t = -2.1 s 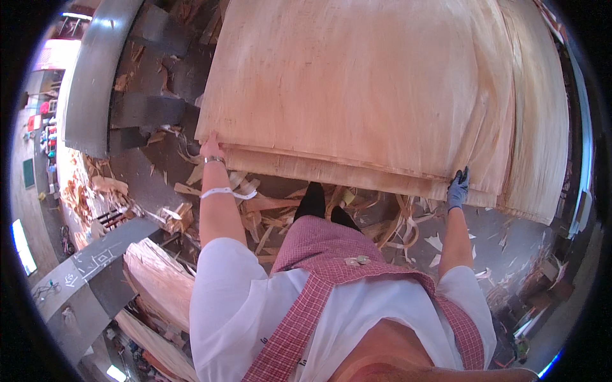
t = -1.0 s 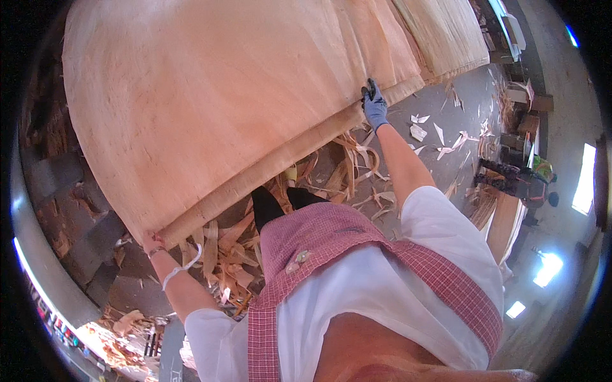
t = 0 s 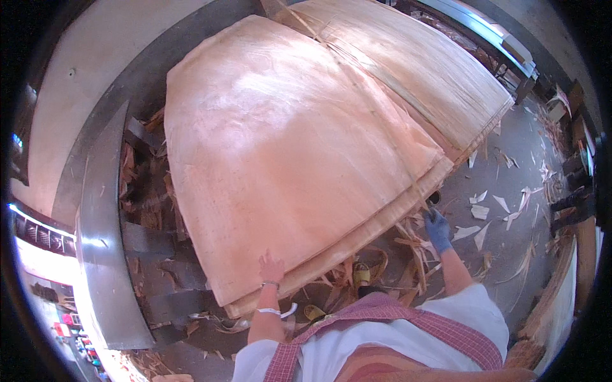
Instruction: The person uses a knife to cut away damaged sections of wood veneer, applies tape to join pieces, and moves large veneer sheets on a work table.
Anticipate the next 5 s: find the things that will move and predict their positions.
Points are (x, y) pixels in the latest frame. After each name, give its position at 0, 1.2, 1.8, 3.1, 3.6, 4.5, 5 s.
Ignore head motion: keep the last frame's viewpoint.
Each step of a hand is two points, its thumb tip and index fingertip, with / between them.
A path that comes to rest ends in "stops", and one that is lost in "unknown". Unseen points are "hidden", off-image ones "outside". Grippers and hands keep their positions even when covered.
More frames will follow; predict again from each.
long bamboo stick: (368, 105) (104, 291) (93, 302) (97, 323) (96, 319) hidden hidden
torn veneer sheet with holes: hidden (95, 281) (95, 281) (113, 316) (111, 318) (93, 304) (93, 311)
left hand: (285, 258)/(270, 247) outside outside (108, 343)/(110, 346) (106, 340)/(107, 343) (108, 339)/(109, 338) (101, 338)/(101, 340)
right hand: (430, 214)/(434, 215) (134, 328)/(139, 332) (114, 332)/(118, 334) (113, 319)/(114, 317) (103, 317)/(103, 315) (81, 321)/(81, 316) (100, 331)/(101, 332)

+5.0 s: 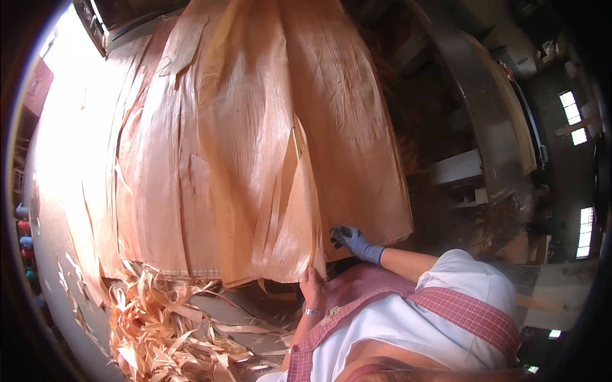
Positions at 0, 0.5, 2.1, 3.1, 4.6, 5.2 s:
torn veneer sheet with holes: (296, 153) (289, 158) (468, 116) (493, 137) (463, 88) (452, 55)
small utility knife: hidden (363, 271) (506, 175) (517, 176) (448, 70) (497, 96)
left hand: (311, 267)/(316, 272) (237, 292)/(261, 282) (502, 166)/(499, 162) (520, 197)/(519, 194) (436, 72)/(435, 78) (419, 23)/(415, 26)
right hand: (334, 231)/(332, 232) (348, 239)/(348, 242) (505, 176)/(504, 175) (517, 178)/(517, 176) (450, 73)/(451, 72) (495, 96)/(496, 98)

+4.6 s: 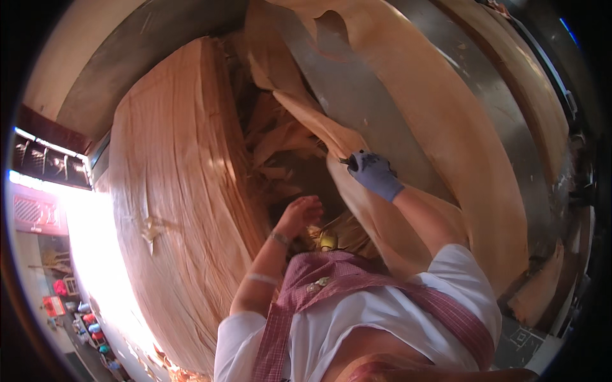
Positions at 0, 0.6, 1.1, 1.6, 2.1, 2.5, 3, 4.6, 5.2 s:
torn veneer sheet with holes: (421, 134) (380, 65) (367, 59) (362, 39) (338, 26) (353, 24) (373, 8) (453, 184) (477, 230)
small utility knife: (347, 162) (481, 158) (462, 176) (432, 59) (429, 58) (442, 49) (457, 38) (424, 246) (484, 275)
left hand: (307, 198)/(316, 198) (298, 57)/(301, 62) (276, 33)/(272, 45) (275, 31)/(268, 38) (278, 15)/(273, 20) (304, 3)/(299, 6) outside (380, 135)/(388, 115) (408, 278)/(401, 274)
right hand: (352, 166)/(357, 160) (475, 161)/(480, 162) (460, 176)/(463, 178) (428, 58)/(438, 54) (426, 58)/(433, 58) (466, 83)/(472, 82) (456, 36)/(463, 31) (421, 233)/(434, 229) (482, 279)/(485, 278)

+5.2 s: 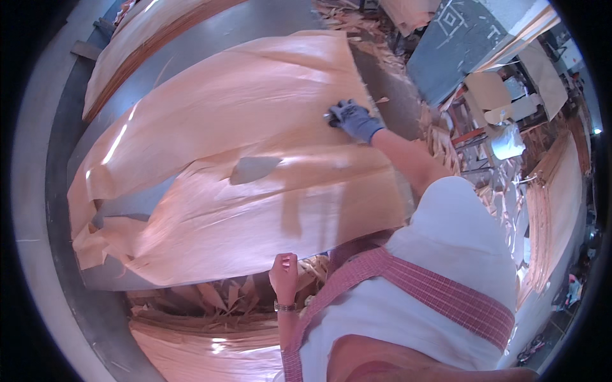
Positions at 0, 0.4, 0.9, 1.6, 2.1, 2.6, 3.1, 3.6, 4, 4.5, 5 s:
long bamboo stick: hidden hidden hidden (361, 63) (348, 48) (346, 31) (340, 40) (343, 40) (359, 59) (361, 49) (358, 40)
torn veneer sheet with holes: (253, 153) (246, 141) (276, 81) (245, 125) (237, 137) (228, 112) (232, 117) (231, 122) (234, 123) (246, 114) (244, 114)
small utility knife: (331, 117) (329, 107) (347, 40) hidden hidden hidden hidden hidden hidden hidden hidden
left hand: (294, 255)/(292, 258) (366, 203)/(346, 193) (358, 190)/(331, 180) (372, 200)/(351, 200) (370, 192)/(374, 191) (362, 176)/(365, 169) (354, 170)/(359, 168) (362, 188)/(363, 187) (364, 183)/(365, 182) (363, 180)/(363, 180) (361, 178)/(363, 175)
right hand: (336, 120)/(336, 114) (328, 108)/(328, 102) (348, 48)/(344, 38) (381, 66)/(379, 63) (355, 48)/(360, 48) (356, 30)/(359, 28) (352, 39)/(354, 39) (355, 42)/(354, 42) (403, 54)/(403, 54) (376, 50)/(375, 48) (364, 42)/(364, 41)

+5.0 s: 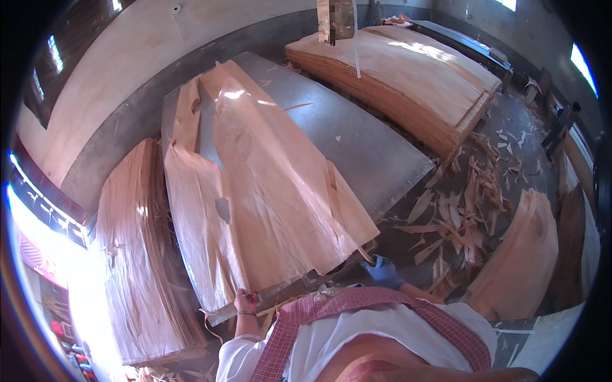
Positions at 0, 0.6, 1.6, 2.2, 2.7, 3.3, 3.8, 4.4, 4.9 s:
long bamboo stick: (365, 256) hidden hidden hidden (355, 104) (307, 112) (307, 125) (282, 105) (270, 113)
torn veneer sheet with holes: (263, 191) (258, 173) (277, 160) (284, 160) (287, 167) (283, 169) (283, 165) (274, 172) (272, 169)
left hand: (240, 288)/(243, 289) (232, 275)/(238, 274) (252, 275)/(257, 273) (240, 274)/(244, 271) (241, 276)/(246, 274) (241, 275)/(244, 274) (224, 273)/(227, 275) (232, 281)/(235, 280) (218, 269)/(221, 269)
right hand: (363, 262)/(371, 262) (386, 195)/(391, 194) (396, 170)/(400, 168) (396, 164)/(403, 165) (425, 172)/(432, 174) (376, 180)/(385, 170) (366, 178)/(373, 173) (326, 146)/(335, 139) (315, 144)/(317, 144)

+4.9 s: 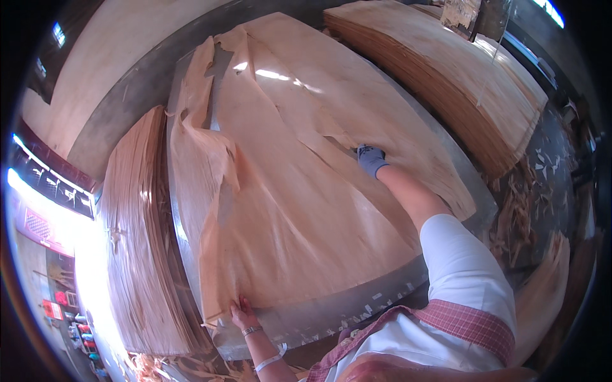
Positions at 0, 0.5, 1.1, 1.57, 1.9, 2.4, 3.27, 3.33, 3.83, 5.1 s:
long bamboo stick: (306, 100) (311, 102) (324, 101) (356, 118) (387, 126) (394, 136) (292, 178) (269, 177) (245, 186) (344, 162)
torn veneer sheet with holes: (301, 177) (299, 182) (303, 176) (319, 188) (322, 182) (308, 186) (295, 183) (291, 185) (286, 189) (297, 201)
small utility knife: hidden hidden hidden (429, 193) (454, 196) (435, 220) (379, 277) (364, 277) (349, 286) (401, 237)
left hand: (229, 302)/(233, 299) (254, 325)/(257, 321) (243, 315)/(246, 309) (245, 323)/(251, 319) (249, 320)/(256, 319) (255, 325)/(261, 326) (263, 323)/(268, 322) (262, 323)/(268, 322) (265, 323)/(272, 323) (257, 328)/(263, 330)
right hand: (363, 152)/(365, 151) (375, 163)/(377, 160) (373, 164)/(374, 159) (418, 191)/(426, 175) (445, 195)/(459, 180) (448, 198)/(455, 189) (368, 261)/(367, 268) (348, 257)/(348, 264) (328, 266)/(330, 272) (387, 236)/(394, 243)

